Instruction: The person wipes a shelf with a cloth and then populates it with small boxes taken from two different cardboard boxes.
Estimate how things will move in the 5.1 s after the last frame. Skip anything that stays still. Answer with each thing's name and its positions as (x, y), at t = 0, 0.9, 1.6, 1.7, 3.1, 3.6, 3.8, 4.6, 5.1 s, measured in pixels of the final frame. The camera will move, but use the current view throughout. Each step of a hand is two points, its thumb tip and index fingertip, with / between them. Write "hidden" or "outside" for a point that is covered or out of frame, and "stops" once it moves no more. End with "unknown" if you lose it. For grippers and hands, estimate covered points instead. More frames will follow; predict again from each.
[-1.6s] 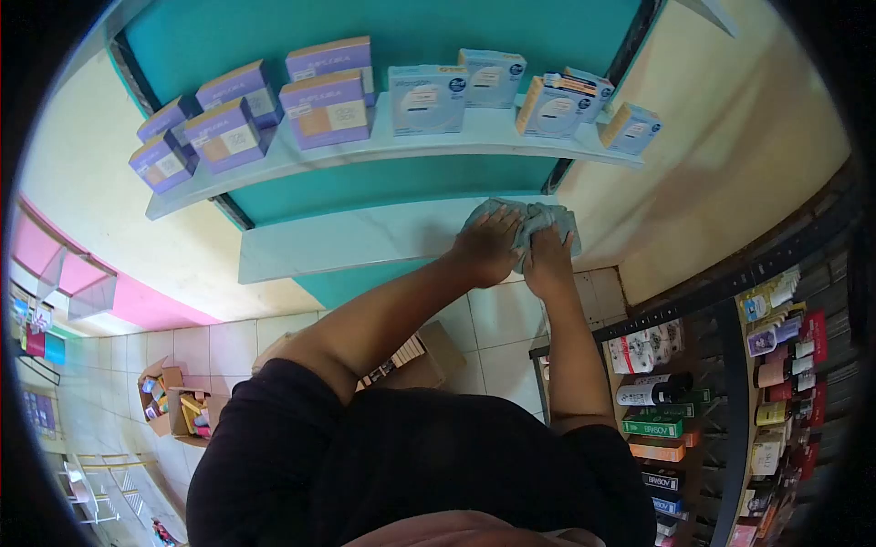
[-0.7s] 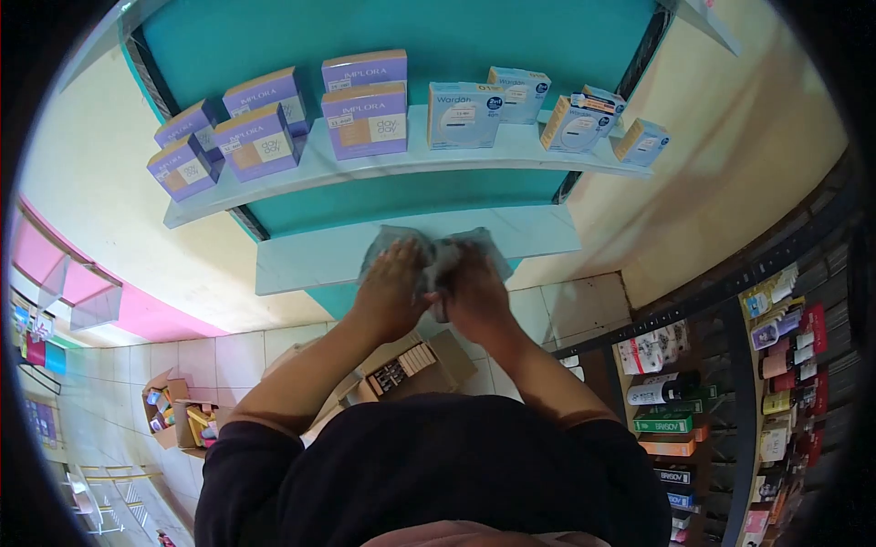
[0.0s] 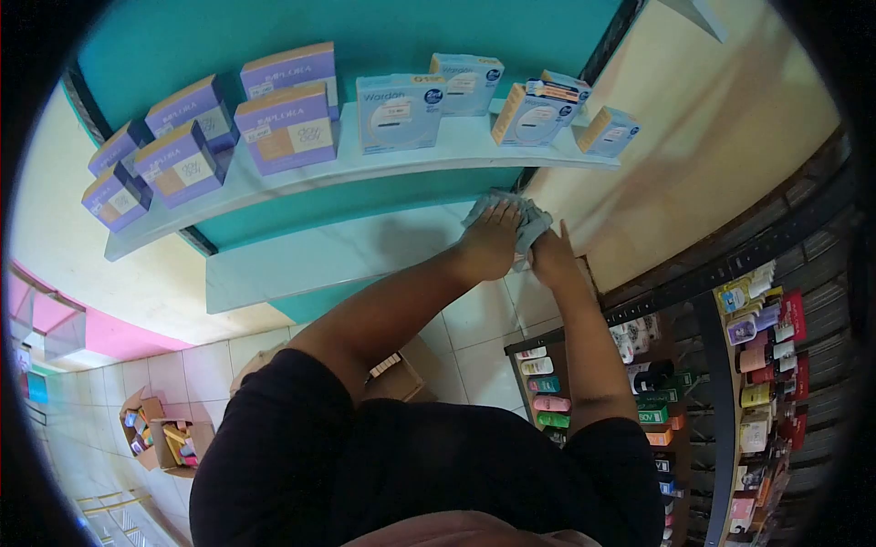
grey-green cloth: (523, 222) (306, 270) (384, 250) (352, 249) (356, 285) (494, 254) (528, 251) (458, 230) (268, 264)
left hand: (515, 255)/(517, 214) (303, 294)/(289, 258) (381, 271)/(369, 233) (349, 264)/(337, 229) (335, 288)/(337, 271) (470, 263)/(480, 245) (505, 256)/(510, 239) (446, 242)/(439, 204) (260, 277)/(245, 248)
right hand: (525, 247)/(522, 220) (329, 291)/(315, 268) (411, 261)/(415, 236) (371, 272)/(375, 249) (385, 280)/(371, 270) (510, 254)/(504, 243) (537, 250)/(531, 239) (465, 244)/(471, 230) (282, 274)/(294, 232)

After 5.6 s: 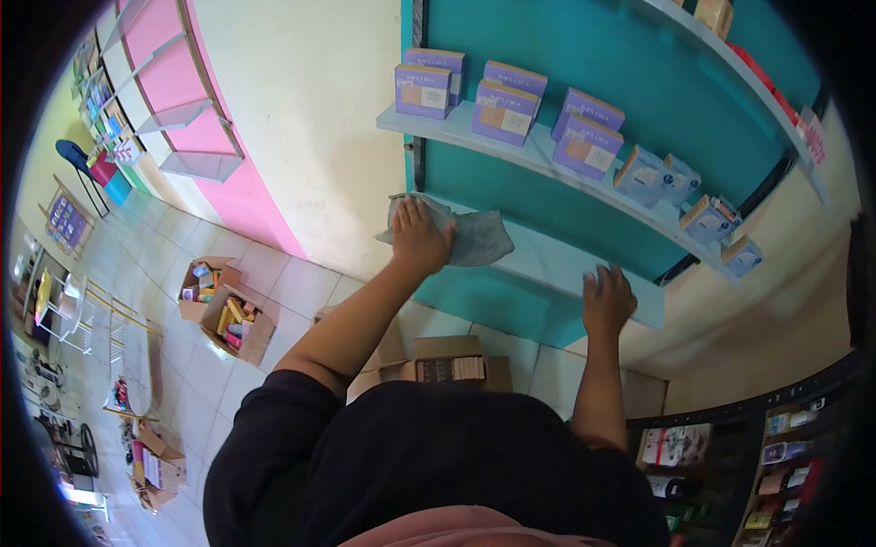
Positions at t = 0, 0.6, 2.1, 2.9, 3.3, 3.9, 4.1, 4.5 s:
grey-green cloth: (463, 234) (602, 291) (337, 377) (364, 371) (356, 375) stops
black product box: hidden hidden (420, 370) (420, 370) (420, 370) (423, 375) (425, 376) (453, 338)
left hand: (451, 225)/(414, 200) (606, 299)/(589, 255) (331, 376)/(333, 366) (360, 381)/(360, 370) (416, 376)/(417, 365) (425, 387)/(420, 369) (430, 389)/(423, 362) (443, 361)/(437, 318)
right hand: (590, 277)/(601, 270) (652, 325)/(656, 317) (454, 427)/(456, 422) (484, 422)/(490, 426) (462, 410)/(467, 412) (430, 383)/(431, 389) (435, 383)/(435, 384) (465, 342)/(463, 331)

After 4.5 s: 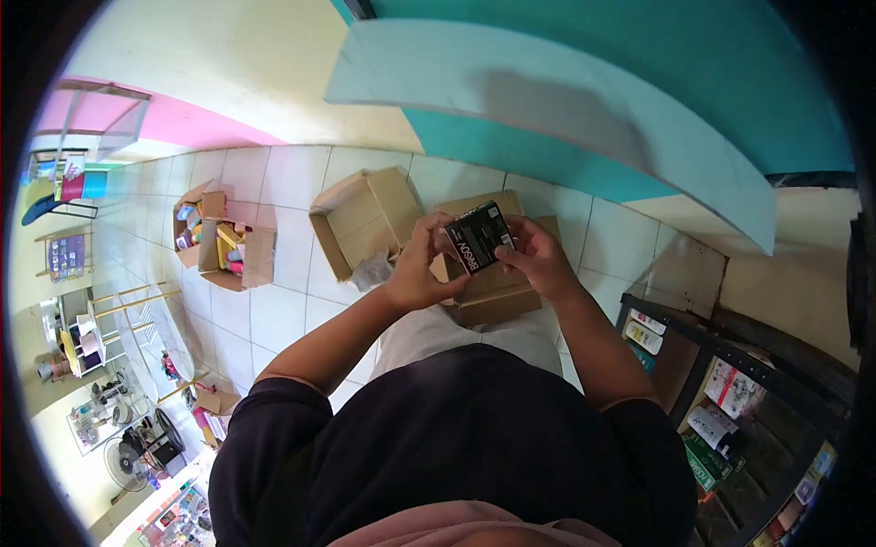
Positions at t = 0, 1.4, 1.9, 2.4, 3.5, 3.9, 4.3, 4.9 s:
black product box: (480, 237) (787, 213) (780, 212) stops
left hand: (467, 278)/(449, 215) (789, 220)/(785, 201) (771, 221)/(775, 199) (765, 220)/(776, 199) (745, 237)/(763, 203) (507, 242)/(500, 232) (479, 269)/(472, 252) (492, 250)/(494, 223)
right hand: (498, 246)/(495, 223) (782, 233)/(790, 218) (772, 227)/(778, 214) (771, 226)/(774, 214) (776, 246)/(776, 237) (613, 261)/(605, 268) (502, 271)/(498, 275) (496, 260)/(500, 252)

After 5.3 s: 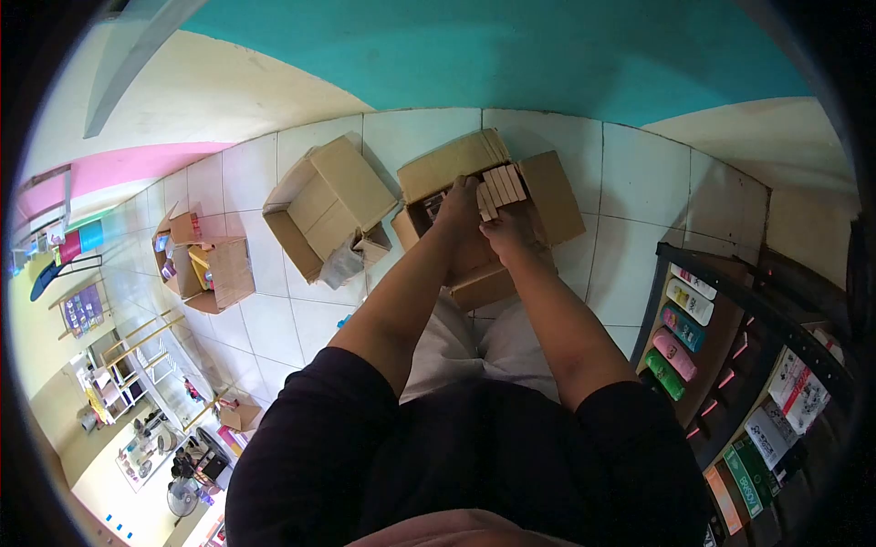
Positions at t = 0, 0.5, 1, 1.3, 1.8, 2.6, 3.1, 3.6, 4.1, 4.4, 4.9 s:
beige box with gold stripe: (482, 204) (488, 220) (549, 213) hidden hidden hidden hidden hidden hidden hidden hidden
beige box with gold stripe: (490, 201) (498, 216) (569, 199) (631, 226) (727, 265) outside hidden hidden hidden hidden hidden
left hand: (474, 212)/(473, 183) (480, 224)/(482, 197) (516, 211)/(514, 192) (466, 238)/(500, 198) outside/(102, 326) unknown
right hand: (483, 226)/(492, 211) (497, 233)/(510, 228) (573, 206)/(552, 192) (681, 288)/(644, 186) (783, 443)/(790, 217) unknown

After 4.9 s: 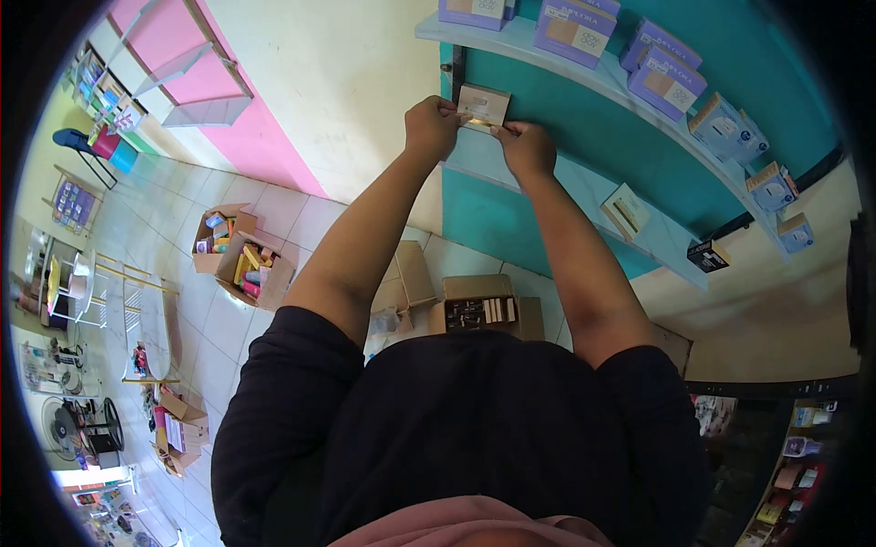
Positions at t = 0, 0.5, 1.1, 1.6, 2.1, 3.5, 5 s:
beige box with gold stripe: (626, 211) (626, 211) (624, 209) (509, 143) (479, 117) stops
left hand: (465, 119)/(451, 113) (459, 117)/(447, 112) (619, 209)/(603, 187) (497, 149)/(482, 131) (463, 125)/(451, 112) stops
right hand: (492, 130)/(503, 129) (514, 131)/(522, 124) (619, 225)/(629, 227) (515, 169)/(532, 150) (490, 147)/(502, 129) (491, 140)/(497, 132) (489, 144)/(503, 122)

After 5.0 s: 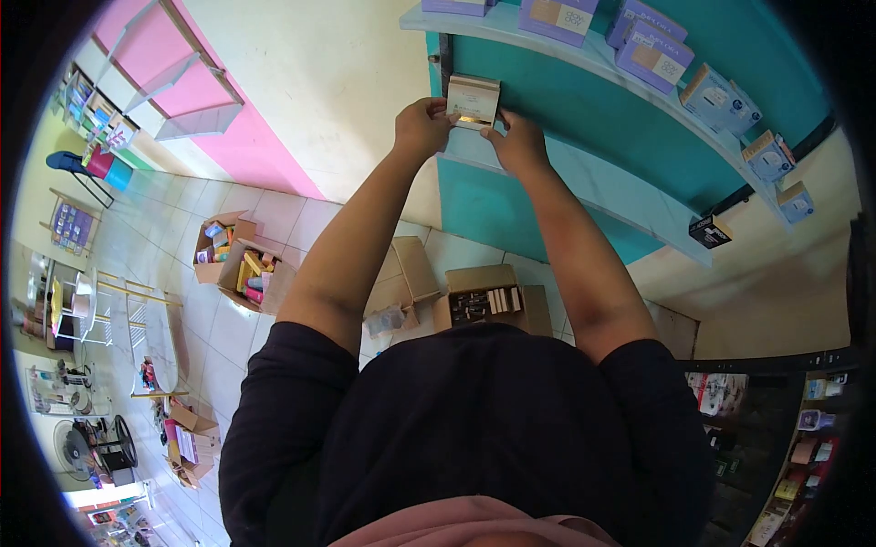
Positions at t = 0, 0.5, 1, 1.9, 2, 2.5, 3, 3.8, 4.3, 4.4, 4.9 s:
beige box with gold stripe: hidden hidden (507, 292) (495, 302) (496, 300) (504, 308) (527, 284) (537, 178) (535, 153) (533, 145) (533, 119)
left hand: (457, 117)/(443, 105) (387, 141)/(396, 146) (469, 276)/(467, 287) (489, 311)/(493, 297) (496, 305)/(499, 294) (487, 310)/(490, 303) (510, 291)/(511, 281) (517, 188)/(499, 156) (519, 158)/(505, 137) (520, 152)/(504, 131) (530, 151)/(504, 114)
right hand: (481, 132)/(494, 109) (551, 208)/(552, 195) (540, 313)/(537, 314) (487, 315)/(487, 312) (486, 314)/(485, 312) (506, 320)/(509, 318) (538, 287)/(539, 284) (551, 203)/(560, 187) (546, 169)/(553, 158) (544, 159)/(552, 148) (542, 133)/(551, 128)

